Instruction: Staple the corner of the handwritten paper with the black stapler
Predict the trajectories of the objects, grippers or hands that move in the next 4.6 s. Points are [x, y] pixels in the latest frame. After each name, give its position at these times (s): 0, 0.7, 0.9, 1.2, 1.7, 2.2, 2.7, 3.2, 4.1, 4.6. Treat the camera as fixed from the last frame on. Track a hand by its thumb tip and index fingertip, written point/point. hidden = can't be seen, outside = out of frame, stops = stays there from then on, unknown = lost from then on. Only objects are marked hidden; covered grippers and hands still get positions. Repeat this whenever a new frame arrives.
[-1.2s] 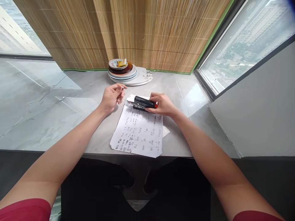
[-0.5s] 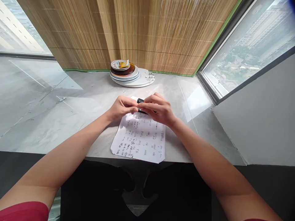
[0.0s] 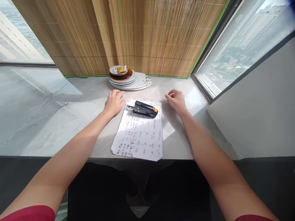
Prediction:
small strip of staples: hidden [122, 102] [122, 102] [122, 104] [125, 101] [125, 99] [129, 100] [130, 105] hidden hidden
left hand: [123, 100]/[125, 94] [123, 99]/[125, 100] [122, 98]/[125, 100] [122, 107]/[125, 104] [123, 103]/[127, 102] [126, 100]/[126, 99] [130, 101]/[132, 98] [132, 107]/[132, 104] [132, 111]/[134, 108] [132, 113]/[133, 107]
right hand: [164, 94]/[168, 97] [167, 90]/[169, 91] [155, 96]/[156, 99] [153, 98]/[154, 102] [152, 100]/[153, 103] [152, 99]/[154, 103] [152, 100]/[153, 104] [151, 101]/[152, 105] [144, 110]/[142, 104] [143, 115]/[139, 109]

